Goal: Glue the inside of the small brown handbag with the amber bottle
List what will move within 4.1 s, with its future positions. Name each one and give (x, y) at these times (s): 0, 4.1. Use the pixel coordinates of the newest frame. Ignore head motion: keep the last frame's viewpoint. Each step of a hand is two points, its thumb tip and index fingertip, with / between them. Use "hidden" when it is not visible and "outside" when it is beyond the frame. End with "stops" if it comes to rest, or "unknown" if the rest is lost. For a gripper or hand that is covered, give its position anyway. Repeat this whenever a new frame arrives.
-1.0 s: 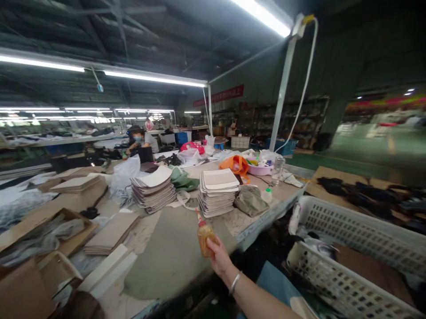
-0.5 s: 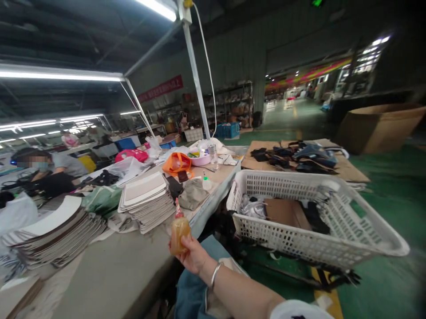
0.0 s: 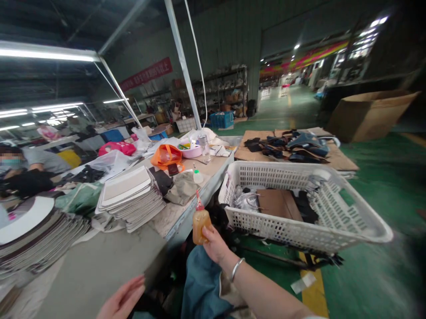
amber glue bottle: (201, 224) (105, 255)
left hand: (146, 281)/(146, 273) outside
right hand: (206, 229)/(201, 221) (52, 282)/(68, 250)

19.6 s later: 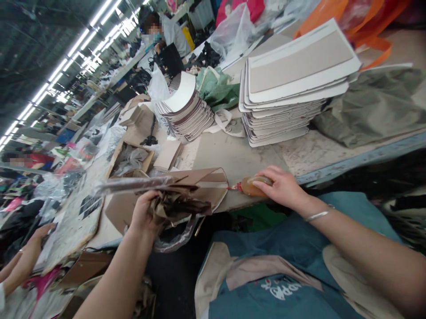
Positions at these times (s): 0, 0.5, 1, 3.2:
amber glue bottle: (254, 186) (254, 186) (251, 186) (257, 174)
right hand: (256, 183)/(256, 179) (257, 186)/(256, 180) (258, 192)/(254, 184) (264, 173)/(262, 167)

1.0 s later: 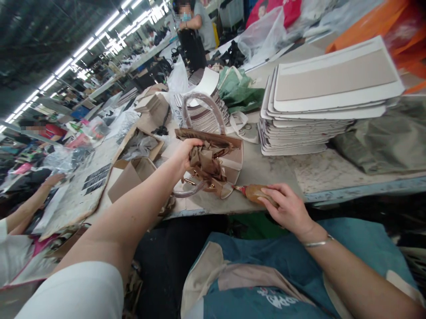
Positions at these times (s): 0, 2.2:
amber glue bottle: (258, 194) (266, 183)
right hand: (264, 201)/(261, 192) (274, 184)/(273, 177)

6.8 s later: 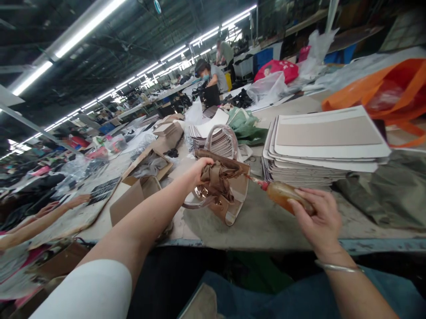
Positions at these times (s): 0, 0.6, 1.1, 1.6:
amber glue bottle: (286, 196) (277, 203) (276, 200) (274, 203)
right hand: (291, 201)/(296, 193) (281, 205)/(283, 199) (281, 207)/(283, 199) (280, 210)/(281, 202)

